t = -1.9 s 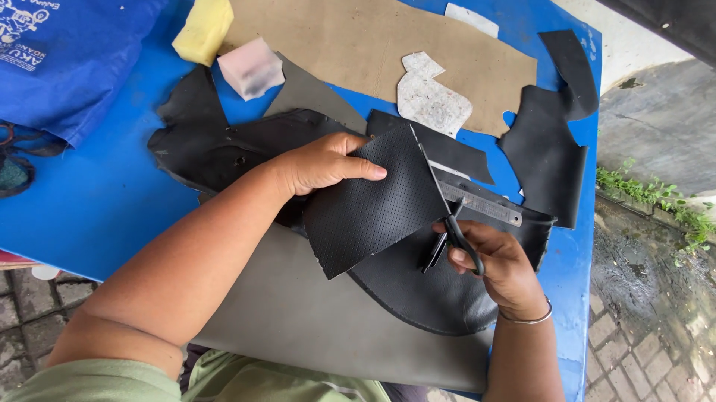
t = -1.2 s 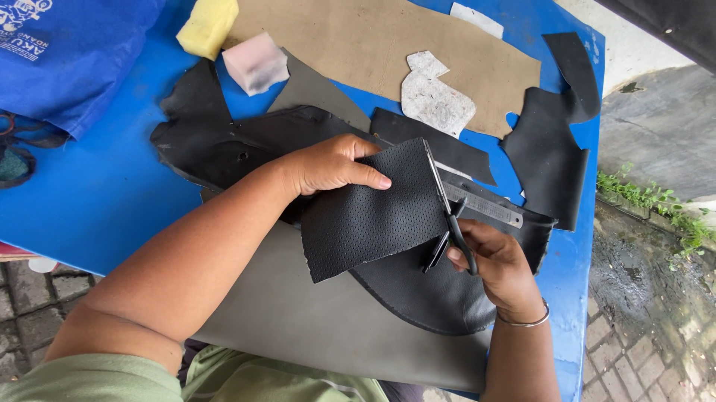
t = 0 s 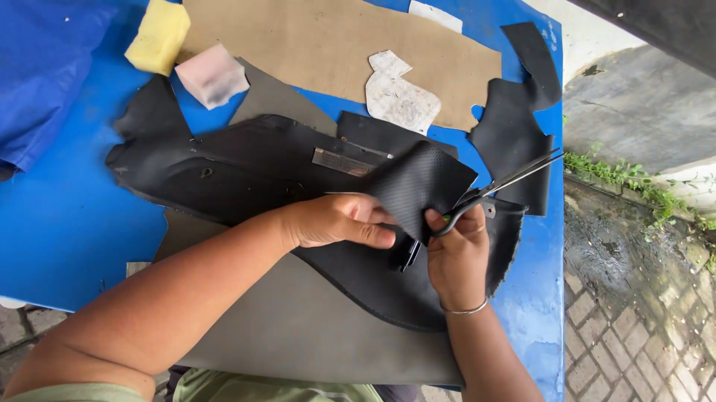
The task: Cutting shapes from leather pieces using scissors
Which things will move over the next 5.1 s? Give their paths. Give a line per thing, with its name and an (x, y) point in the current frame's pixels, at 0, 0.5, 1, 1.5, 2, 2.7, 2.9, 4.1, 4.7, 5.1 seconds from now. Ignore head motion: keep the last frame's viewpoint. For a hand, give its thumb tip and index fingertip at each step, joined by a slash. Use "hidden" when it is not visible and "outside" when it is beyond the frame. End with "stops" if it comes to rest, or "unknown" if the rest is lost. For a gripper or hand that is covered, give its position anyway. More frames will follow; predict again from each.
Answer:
black perforated leather rectangle: (416, 188) (360, 147) (356, 156) (365, 150) (355, 139) (376, 161) (377, 166) (373, 193) (340, 215) (341, 220)
black-handled scissors: (483, 193) (429, 192) (408, 198) (423, 191) (412, 196) (427, 207) (425, 202) (450, 194) (413, 217) (410, 215)
left hand: (401, 244)/(417, 219) (352, 171)/(355, 135) (363, 172)/(360, 137) (365, 172)/(362, 140) (355, 150)/(349, 120) (372, 183)/(369, 147) (371, 188)/(371, 151) (364, 172)/(373, 161) (350, 192)/(360, 180) (351, 200)/(363, 187)
right hand: (431, 212)/(449, 202) (422, 232)/(420, 209) (406, 237)/(399, 214) (414, 225)/(411, 204) (407, 237)/(403, 215) (410, 233)/(407, 218) (411, 234)/(409, 216) (448, 236)/(440, 220) (423, 264)/(411, 239) (419, 260)/(408, 243)

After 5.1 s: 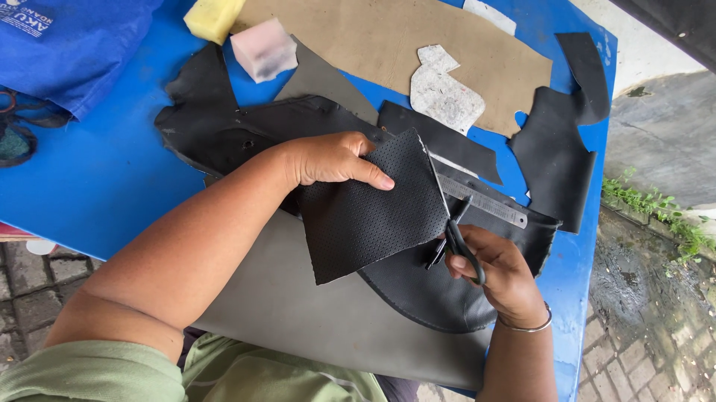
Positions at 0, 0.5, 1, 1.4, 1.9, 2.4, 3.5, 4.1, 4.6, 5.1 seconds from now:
black perforated leather rectangle: (376, 208) (377, 217) (379, 225) (376, 269) (443, 189) (400, 111) (415, 141) (418, 155) (422, 175) (406, 185)
black-handled scissors: (447, 212) (447, 214) (457, 210) (478, 203) (519, 207) (469, 189) (465, 201) (469, 190) (476, 187) (484, 198)
left hand: (390, 189)/(402, 177) (392, 199)/(403, 188) (397, 204)/(402, 198) (411, 236)/(404, 247) (435, 221)/(453, 182) (400, 140)/(403, 107) (402, 172)/(411, 134) (402, 182)/(415, 146) (401, 196)/(419, 166) (404, 159)/(414, 147)
right hand: (451, 259)/(441, 240) (447, 257)/(440, 238) (454, 256)/(447, 231) (425, 249)/(444, 211) (464, 222)/(483, 215) (456, 238)/(446, 203) (448, 233)/(444, 214) (452, 233)/(449, 215) (460, 231)/(459, 213) (482, 244)/(464, 214)

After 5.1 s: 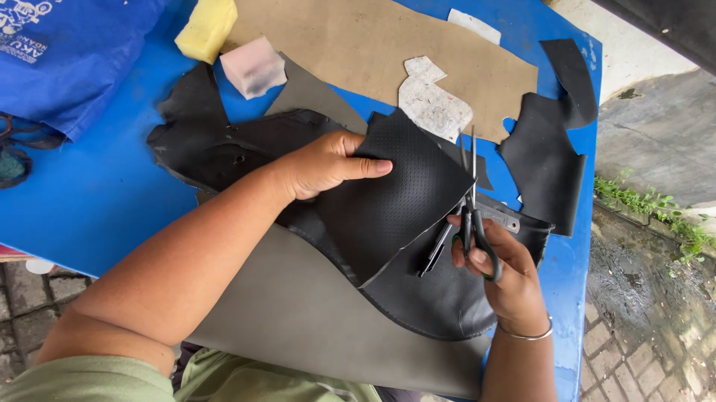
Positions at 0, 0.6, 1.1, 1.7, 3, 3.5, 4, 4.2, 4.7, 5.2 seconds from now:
black perforated leather rectangle: (394, 195) (370, 199) (366, 208) (367, 212) (417, 179) (387, 130) (392, 139) (396, 152) (404, 166) (408, 179)
black-handled scissors: (470, 205) (457, 223) (444, 221) (445, 221) (498, 203) (438, 205) (444, 202) (446, 202) (453, 200) (458, 199)
left hand: (390, 170)/(401, 158) (376, 169)/(386, 169) (376, 179)/(383, 180) (378, 186)/(385, 188) (411, 207)/(426, 180) (378, 161)/(387, 121) (383, 168)/(391, 131) (386, 178)/(399, 142) (392, 191)/(406, 156) (393, 199)/(408, 167)
right hand: (469, 252)/(452, 222) (470, 269)/(444, 241) (453, 276)/(436, 243) (448, 272)/(442, 258) (439, 233)/(456, 222) (430, 254)/(419, 223) (430, 246)/(425, 225) (433, 245)/(427, 235) (436, 241)/(432, 226) (442, 240)/(440, 229)

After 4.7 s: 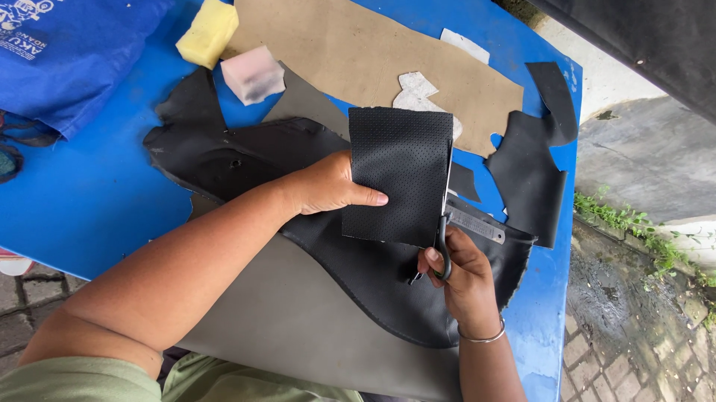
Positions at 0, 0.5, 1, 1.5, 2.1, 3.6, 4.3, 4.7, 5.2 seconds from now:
black perforated leather rectangle: (398, 176) (402, 188) (403, 199) (394, 196) (348, 215) (354, 233) (352, 247) (370, 259) (410, 177)
black-handled scissors: (444, 210) (449, 209) (457, 208) (456, 213) (427, 241) (419, 236) (421, 225) (452, 211) (480, 197)
left hand: (387, 200)/(400, 167) (387, 208)/(402, 177) (385, 221)/(404, 190) (390, 182)/(400, 171) (368, 189)/(374, 191) (373, 211)/(362, 212) (372, 220)/(366, 220) (407, 208)/(407, 233) (406, 192)/(412, 173)
right hand: (427, 249)/(424, 235) (433, 248)/(431, 238) (441, 248)/(438, 239) (449, 257)/(436, 231) (442, 290)/(420, 261) (416, 271)/(408, 255) (418, 265)/(412, 248) (408, 246)/(421, 222) (429, 203)/(444, 201)

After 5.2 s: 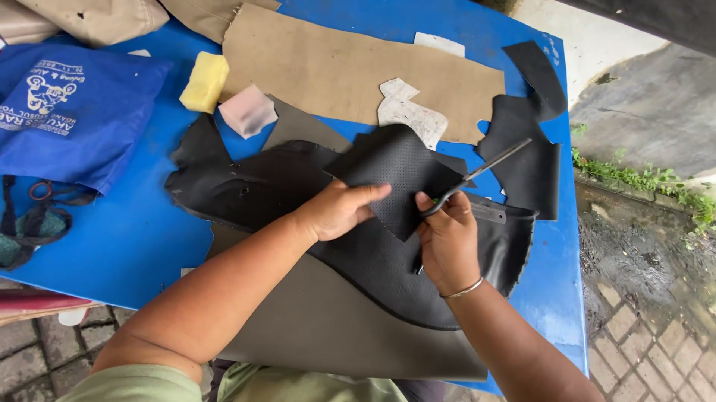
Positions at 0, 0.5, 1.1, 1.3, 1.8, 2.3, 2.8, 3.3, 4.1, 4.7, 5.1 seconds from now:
black perforated leather rectangle: (397, 174) (369, 167) (360, 150) (370, 153) (369, 156) (369, 161) (374, 170) (377, 181) (380, 190) (379, 202) (364, 203)
black-handled scissors: (464, 181) (417, 209) (406, 206) (415, 209) (412, 211) (410, 203) (414, 202) (419, 199) (423, 197) (427, 195) (436, 209)
left hand: (395, 189)/(399, 171) (369, 175)/(365, 149) (365, 163)/(355, 134) (368, 166)/(360, 139) (372, 168)/(364, 142) (368, 171)/(363, 145) (373, 178)/(369, 156) (375, 186)/(373, 164) (377, 191)/(376, 171) (378, 206)/(379, 182) (371, 174)/(374, 170)
right hand: (419, 195)/(433, 191) (410, 235)/(407, 218) (401, 237)/(396, 222) (404, 239)/(399, 221) (402, 239)/(398, 226) (404, 236)/(397, 228) (404, 234)/(401, 226) (406, 232)/(404, 223) (412, 228)/(408, 221) (415, 228)/(413, 219) (443, 246)/(435, 223)

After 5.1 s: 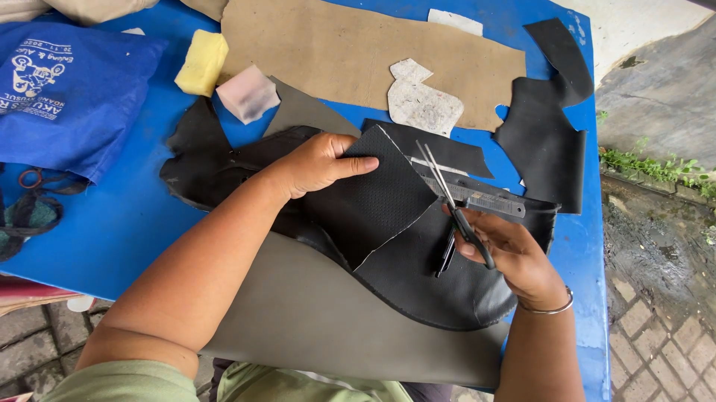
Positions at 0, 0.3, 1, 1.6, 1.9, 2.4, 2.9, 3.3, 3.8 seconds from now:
black perforated leather rectangle: (371, 197) (367, 206) (362, 210) (363, 217) (364, 222) (364, 230) (367, 245) (403, 228) (410, 166)
black-handled scissors: (451, 203) (438, 216) (423, 214) (423, 212) (423, 214) (422, 213) (456, 196) (487, 185) (490, 191)
left hand: (380, 165)/(383, 161) (375, 170)/(374, 169) (381, 174)/(383, 170) (384, 182)/(388, 177) (383, 188)/(383, 186) (381, 198)/(386, 194) (389, 212)/(388, 210) (384, 150)/(402, 173) (409, 180)/(417, 158)
right hand: (458, 245)/(450, 219) (454, 258)/(446, 228) (430, 256)/(423, 233) (430, 252)/(423, 231) (431, 253)/(423, 235) (428, 252)/(421, 234) (438, 238)/(435, 209) (443, 218)/(457, 202) (432, 218)/(453, 210)

